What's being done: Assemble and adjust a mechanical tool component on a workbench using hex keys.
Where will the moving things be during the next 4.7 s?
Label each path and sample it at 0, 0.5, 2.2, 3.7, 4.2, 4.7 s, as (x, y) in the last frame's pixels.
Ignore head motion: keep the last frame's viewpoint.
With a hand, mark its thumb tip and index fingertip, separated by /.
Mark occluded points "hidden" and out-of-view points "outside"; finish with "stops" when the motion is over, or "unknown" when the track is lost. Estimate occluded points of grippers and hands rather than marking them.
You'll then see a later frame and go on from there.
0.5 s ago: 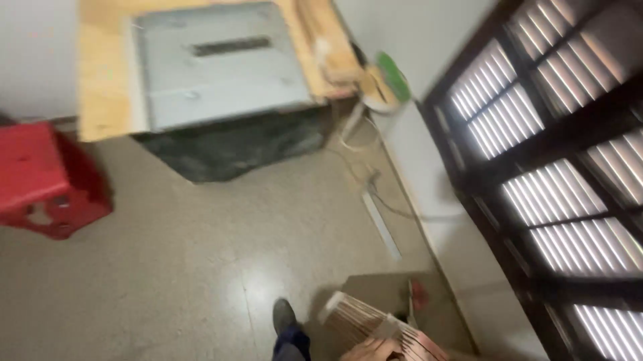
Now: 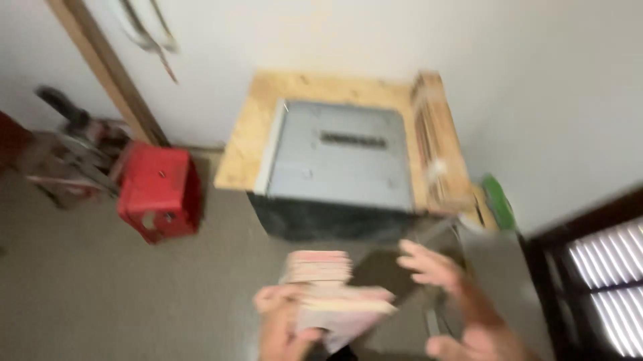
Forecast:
taped bundle of red-painted wooden slats: (327, 296) (187, 157) (234, 84) (256, 70) stops
gray metal saw table top: (337, 155) (337, 155) (324, 138) (344, 156) (357, 148) (367, 133)
right hand: (384, 289)/(382, 255) (284, 215)/(275, 196) (264, 140)/(267, 139) (432, 144)/(429, 154) (455, 146)/(454, 153) (424, 115)/(432, 111)

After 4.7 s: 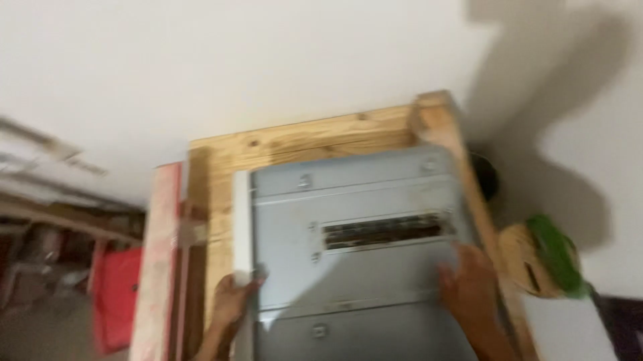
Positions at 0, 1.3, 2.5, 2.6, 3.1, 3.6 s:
taped bundle of red-painted wooden slats: (163, 276) (192, 266) (235, 240) (238, 238) (239, 149) (249, 159)
gray metal saw table top: (357, 261) (373, 246) (353, 251) (358, 248) (366, 236) (374, 249)
left hand: (261, 278)/(251, 285) (208, 283)/(173, 244) unknown
right hand: (438, 271)/(452, 252) (232, 349)/(244, 347) outside/(224, 360) outside/(231, 357) (242, 340)/(247, 338) (248, 348)/(254, 343)

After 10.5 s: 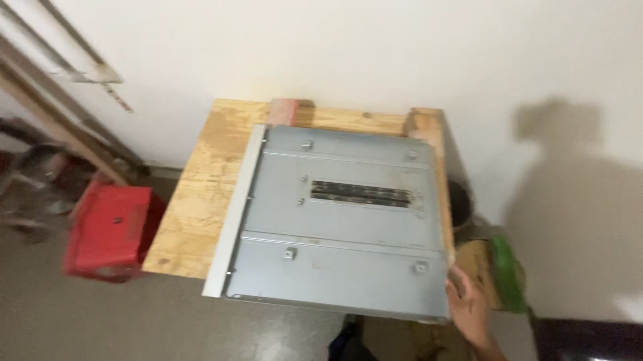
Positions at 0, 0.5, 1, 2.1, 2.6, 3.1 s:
gray metal saw table top: (337, 216) (337, 216) (337, 216) (348, 211) (374, 203) (374, 203)
right hand: (448, 282)/(453, 269) (465, 319)/(459, 304) (452, 261)/(451, 225) (442, 267)/(439, 220) (444, 263)/(446, 219) (463, 257)/(450, 235)

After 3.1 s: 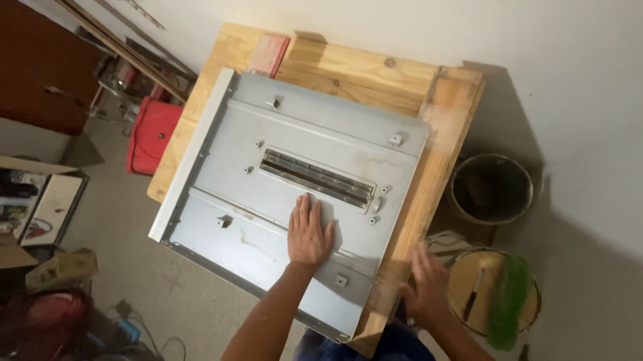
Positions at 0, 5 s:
left hand: (332, 221)/(317, 201) outside
right hand: (401, 285)/(413, 249) outside

